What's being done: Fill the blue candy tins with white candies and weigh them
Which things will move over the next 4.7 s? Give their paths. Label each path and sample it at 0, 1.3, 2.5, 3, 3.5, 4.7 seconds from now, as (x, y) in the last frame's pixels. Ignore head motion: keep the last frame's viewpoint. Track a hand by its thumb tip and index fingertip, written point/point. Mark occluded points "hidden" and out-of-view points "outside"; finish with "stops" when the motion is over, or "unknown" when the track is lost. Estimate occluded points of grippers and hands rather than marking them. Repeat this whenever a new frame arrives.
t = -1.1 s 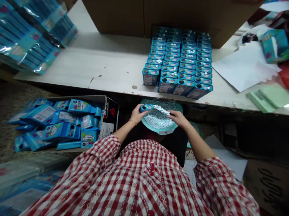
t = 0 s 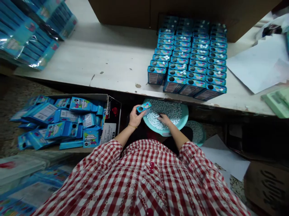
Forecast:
blue candy tin: (144, 108) (145, 108) (155, 110) (143, 108) (153, 110) (162, 117)
metal scoop: (156, 114) (156, 114) (172, 112) (155, 115) (163, 111) (167, 117)
left hand: (144, 111)/(141, 106) (146, 112)/(143, 107) (155, 113)/(154, 107) (144, 111)/(141, 106) (152, 113)/(152, 107) (163, 119)/(160, 114)
right hand: (158, 117)/(157, 115) (160, 118)/(159, 117) (178, 116)/(177, 112) (157, 118)/(157, 116) (168, 116)/(166, 113) unknown

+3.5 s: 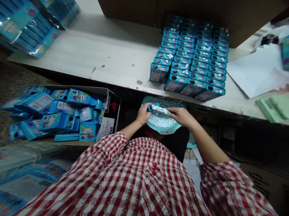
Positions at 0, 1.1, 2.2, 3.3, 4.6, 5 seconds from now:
blue candy tin: (153, 107) (162, 116) (141, 120) (102, 109) (93, 87) (103, 64)
metal scoop: (162, 110) (165, 117) stops
pale green digital scale: (275, 109) (275, 109) (273, 129) (130, 73) (127, 68) (127, 68)
left hand: (152, 111)/(152, 105) (162, 118)/(159, 112) (142, 123)/(139, 116) (102, 112)/(98, 106) (95, 90)/(88, 83) (104, 69)/(95, 61)

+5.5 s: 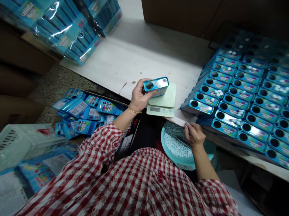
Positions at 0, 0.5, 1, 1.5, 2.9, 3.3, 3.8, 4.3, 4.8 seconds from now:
blue candy tin: (156, 86) (154, 87) (145, 90) (143, 91) (157, 88) (158, 87) (162, 89) stops
left hand: (157, 93)/(152, 81) (154, 93)/(149, 82) (143, 96)/(138, 86) (142, 96)/(137, 86) (155, 94)/(152, 82) (156, 93)/(153, 82) (160, 95)/(158, 83) (122, 117)/(122, 115) (148, 137)/(149, 133)
right hand: (185, 127)/(185, 124) (179, 126)/(180, 120) (164, 118)/(163, 111) (165, 122)/(168, 114) (182, 124)/(182, 121) (182, 124)/(182, 121) (182, 124)/(182, 121) (183, 126)/(182, 123) (170, 147)/(169, 141)

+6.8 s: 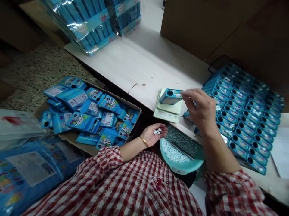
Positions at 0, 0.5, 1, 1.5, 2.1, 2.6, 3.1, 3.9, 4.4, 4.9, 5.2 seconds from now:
blue candy tin: (172, 96) (172, 96) (172, 96) (172, 96) (172, 96) (172, 96) (172, 96) (171, 96) (192, 68) stops
blue candy tin: (190, 115) (190, 115) (190, 115) (190, 115) (190, 115) (190, 115) (190, 115) (190, 115) (190, 115) (195, 115) (175, 102)
handful of white candies: (158, 131) (156, 142) (159, 139) (155, 132) (154, 132) (154, 133) (150, 134) (153, 142) (149, 134) (156, 142) (155, 139)
left hand: (160, 125)/(165, 126) (159, 132)/(167, 136) (161, 130)/(167, 133) (156, 123)/(163, 124) (156, 127)/(166, 131) (157, 122)/(164, 125) (154, 123)/(160, 126) (157, 137)/(159, 137) (152, 129)/(153, 129) (159, 137)/(161, 137) (156, 133)/(159, 134)
right hand: (185, 98)/(178, 95) (161, 146)/(157, 143) (171, 135)/(167, 133) (177, 102)/(170, 97) (157, 142)/(151, 136) (169, 126)/(164, 124) (177, 108)/(172, 106) (174, 101)/(173, 88) (199, 63)/(196, 58) (200, 121)/(199, 121) (180, 104)/(178, 104)

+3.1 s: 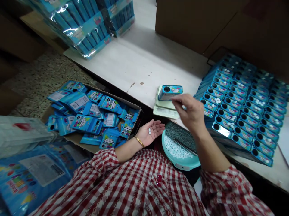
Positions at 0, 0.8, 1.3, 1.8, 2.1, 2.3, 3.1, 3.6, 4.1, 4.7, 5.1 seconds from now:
blue candy tin: (170, 92) (169, 92) (189, 62) (193, 58) stops
blue candy tin: (208, 112) (208, 112) (208, 112) (202, 109) (178, 99) (174, 97) stops
handful of white candies: (150, 131) (154, 139) (150, 131) (157, 139) (155, 135) (153, 133) hidden hidden hidden hidden hidden
left hand: (153, 120)/(160, 122) (158, 134)/(160, 134) (153, 126)/(154, 126) (159, 134)/(161, 134) (156, 130)/(160, 130) (152, 124)/(158, 126) (158, 126)/(168, 129) (154, 122)/(164, 126) (151, 123)/(158, 125) (165, 132)/(169, 135) (177, 130)/(180, 133)
right hand: (174, 103)/(169, 102) (172, 97)/(169, 84) (196, 57)/(193, 52) (199, 115)/(199, 116) (178, 99)/(176, 99) (170, 100)/(167, 95) (164, 140)/(161, 139) (173, 94)/(169, 94) (172, 143)/(170, 141) (185, 143)/(182, 144) (179, 141)/(172, 134)

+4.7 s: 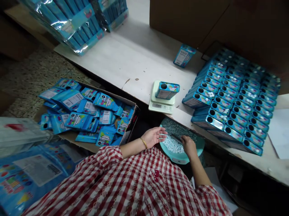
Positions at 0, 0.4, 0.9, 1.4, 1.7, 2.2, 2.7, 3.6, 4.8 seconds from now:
blue candy tin: (168, 90) (168, 90) (179, 57) (181, 62) stops
blue candy tin: (197, 100) (197, 100) (197, 100) (195, 97) (190, 98) (167, 90) stops
handful of white candies: hidden (169, 133) (158, 127) (157, 131) (157, 134) (152, 131) (153, 133) (153, 111) (148, 124)
left hand: (160, 127)/(165, 130) (172, 125)/(175, 127) (161, 121)/(163, 124) (162, 125)/(164, 127) (162, 129)/(164, 131) (156, 125)/(159, 125) (155, 125)/(162, 125) (154, 102)/(161, 99) (149, 114)/(159, 112)
right hand: (181, 138)/(179, 139) (174, 134)/(167, 128) (184, 59)/(184, 52) (197, 97)/(198, 96) (194, 100)/(191, 100) (161, 106)/(159, 98) (159, 136)/(154, 132) (160, 109)/(156, 108) (154, 125)/(149, 122)

